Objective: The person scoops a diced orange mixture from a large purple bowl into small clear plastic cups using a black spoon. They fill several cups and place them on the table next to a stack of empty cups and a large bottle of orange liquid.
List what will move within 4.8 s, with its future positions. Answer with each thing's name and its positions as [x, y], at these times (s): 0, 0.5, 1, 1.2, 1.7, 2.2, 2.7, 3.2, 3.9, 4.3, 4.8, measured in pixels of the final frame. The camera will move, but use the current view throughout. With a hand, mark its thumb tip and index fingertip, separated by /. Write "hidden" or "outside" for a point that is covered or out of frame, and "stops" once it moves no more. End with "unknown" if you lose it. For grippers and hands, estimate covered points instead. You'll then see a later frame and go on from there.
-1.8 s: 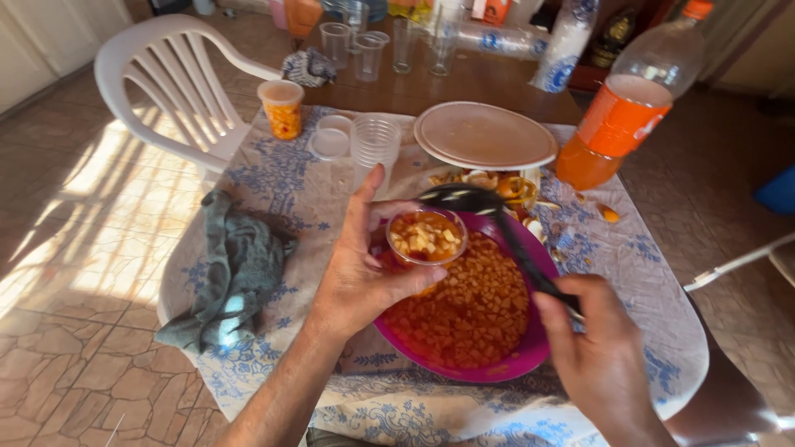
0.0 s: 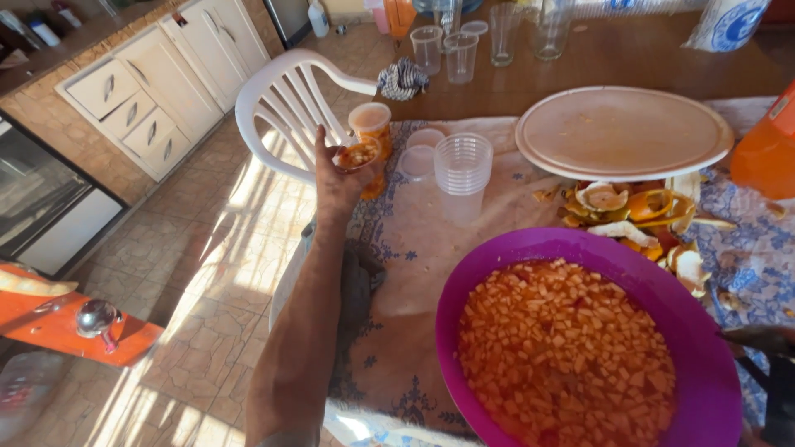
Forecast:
black serving spoon: hidden hidden hidden [750, 381] [738, 382] [734, 377] [726, 375] [726, 375] [734, 382] [734, 387] [726, 377]
clear plastic cup: [361, 168] [367, 169] [373, 179] stops
round translucent plastic lid: [417, 163] [417, 163] hidden hidden hidden [378, 119] [360, 142] [368, 154] hidden hidden hidden
left hand: [381, 160]/[316, 124] [388, 169]/[320, 122] [435, 165]/[432, 152] [444, 168]/[429, 146] [418, 162]/[412, 154] [385, 124]/[393, 112] [339, 152]/[353, 138] [363, 176]/[370, 148] [400, 142]/[383, 132] [405, 157]/[378, 125] [385, 147]/[369, 125]

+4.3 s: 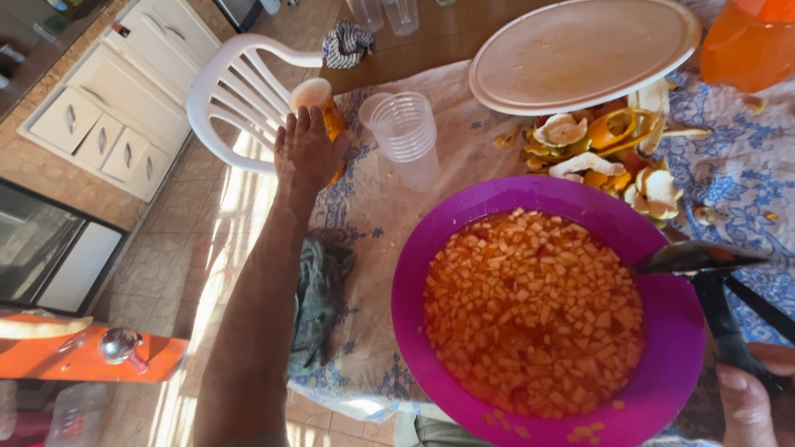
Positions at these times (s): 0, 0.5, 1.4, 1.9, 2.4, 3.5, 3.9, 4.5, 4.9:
black serving spoon: [712, 300] [695, 294] [681, 287] [699, 289] [617, 232] [605, 300] [675, 274] [454, 307] [588, 174]
clear plastic cup: [404, 123] [404, 123] [405, 123] [383, 80] [308, 226] [378, 271] [435, 252] [465, 261] [462, 263]
left hand: [347, 131]/[312, 104] [322, 126]/[303, 106] [380, 147]/[389, 144] [364, 128]/[352, 114] [302, 252]/[248, 231] [365, 333]/[325, 256] [415, 313]/[410, 224] [454, 347]/[423, 240] [449, 347]/[413, 240]
right hand: [733, 366]/[746, 351] [730, 376]/[756, 357] [718, 373]/[739, 352] [734, 375]/[750, 352] [708, 303]/[754, 296] [690, 330]/[724, 309] [783, 310]/outside [591, 336]/[550, 313] [780, 215]/outside

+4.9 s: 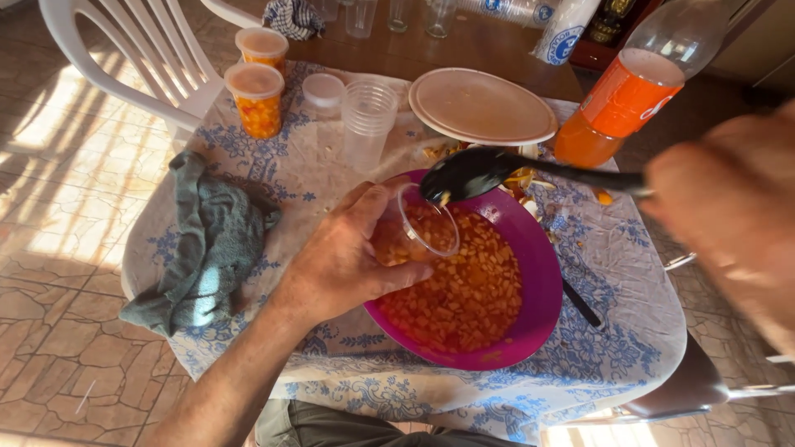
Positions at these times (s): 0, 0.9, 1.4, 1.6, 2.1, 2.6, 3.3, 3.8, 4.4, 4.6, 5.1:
black serving spoon: [540, 165] [516, 291] [555, 272] [583, 250] [527, 224] [532, 213] [522, 214] [548, 221] [532, 216] [490, 234] [494, 270]
clear plastic cup: [412, 228] [409, 215] [411, 215] [418, 225] [419, 231] [420, 231] [424, 234] [421, 233] [418, 211] [416, 212] [413, 202]
left hand: [427, 274]/[418, 179] [426, 256]/[409, 166] [413, 244]/[419, 160] [415, 257]/[428, 176] [426, 272]/[430, 187] [428, 269]/[429, 191] [428, 272]/[422, 190] [425, 273]/[422, 190] [431, 253]/[417, 170] [428, 252]/[415, 168] [426, 241]/[403, 154]
right hand: [637, 203]/[656, 187] [557, 306]/[542, 291] [611, 287]/[625, 284] [642, 268]/[656, 262] [590, 229]/[614, 214] [594, 222]/[619, 208] [586, 235]/[606, 205] [610, 240]/[635, 230] [595, 251]/[621, 243] [533, 251]/[553, 239] [539, 282]/[550, 279]

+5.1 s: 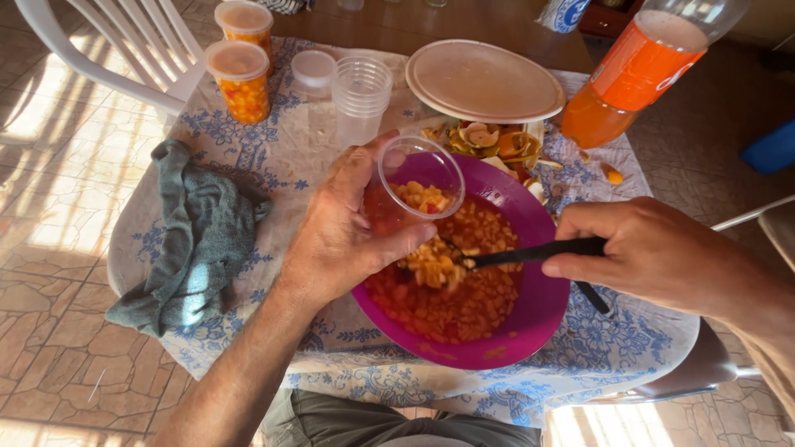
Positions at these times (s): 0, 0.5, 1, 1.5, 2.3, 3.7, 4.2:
black serving spoon: [503, 257] [612, 241] [529, 185] [606, 149] [483, 242] [485, 158] [502, 154]
clear plastic cup: [415, 187] [424, 201] [436, 214] [421, 204] [398, 188] [414, 197] [412, 199]
left hand: [430, 230]/[403, 135] [424, 240]/[427, 148] [444, 259]/[433, 163] [433, 252]/[419, 168] [426, 233]/[379, 159] [432, 242]/[401, 161] [434, 243]/[402, 167]
right hand: [551, 269]/[564, 266] [671, 247]/[698, 248] [583, 197]/[635, 174] [685, 182]/[754, 153] [520, 254]/[544, 243] [557, 175]/[634, 128] [590, 176]/[613, 146]

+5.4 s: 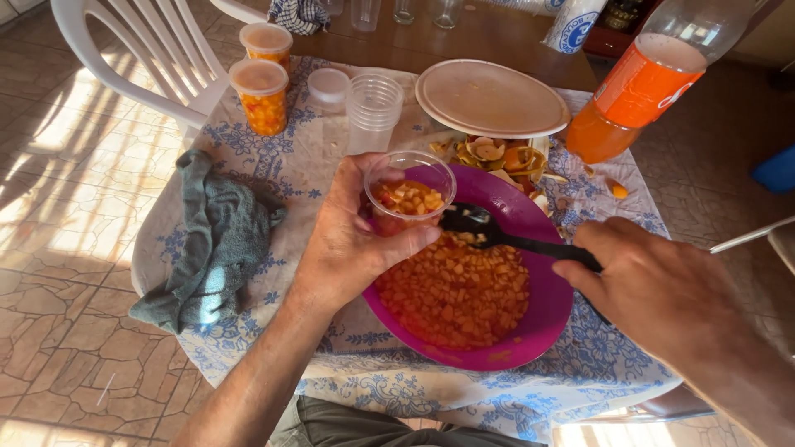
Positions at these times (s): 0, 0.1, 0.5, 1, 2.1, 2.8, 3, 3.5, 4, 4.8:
black serving spoon: [522, 243] [515, 246] [510, 250] [546, 236] [502, 194] [530, 255] [520, 262] [518, 261] [533, 254] [585, 213]
clear plastic cup: [407, 195] [407, 195] [413, 193] [415, 197] [430, 213] [419, 206] [418, 204] [419, 203] [419, 205] [413, 209]
left hand: [432, 234]/[390, 167] [433, 234]/[393, 168] [438, 235]/[398, 163] [439, 237]/[402, 171] [449, 253]/[417, 184] [442, 245]/[407, 179] [441, 245]/[405, 179] stops
right hand: [564, 273]/[602, 263] [550, 278]/[575, 257] [546, 275]/[548, 244] [592, 253]/[608, 250] [602, 231]/[611, 217] [579, 273]/[593, 276] [556, 288]/[574, 275] [552, 283]/[567, 267] [577, 273]/[594, 268] [655, 225]/[669, 219]

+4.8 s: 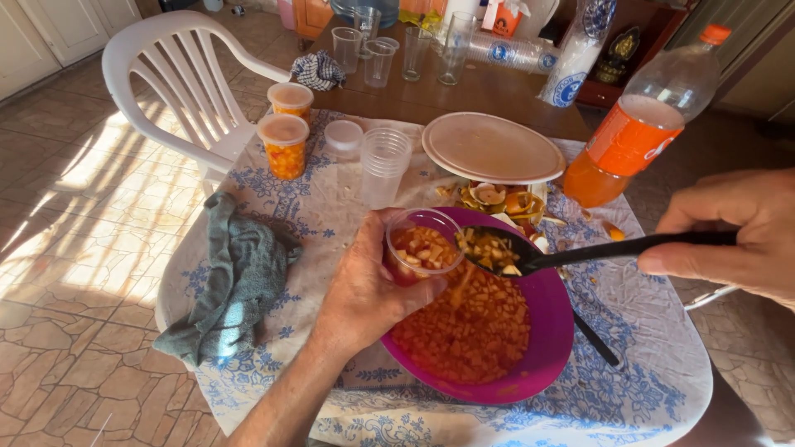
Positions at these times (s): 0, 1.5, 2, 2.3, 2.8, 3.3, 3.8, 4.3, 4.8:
black serving spoon: [578, 255] [531, 212] [535, 299] [527, 302] [530, 297] [567, 296] [581, 245] [543, 222] [578, 274]
right hand: [640, 266]/[654, 261] [612, 239]/[639, 226] [576, 322]/[601, 320] [565, 324]/[584, 316] [574, 320]/[600, 315] [626, 313]/[643, 321] [645, 259]/[663, 255] [599, 246]/[646, 210] [631, 301]/[661, 275]

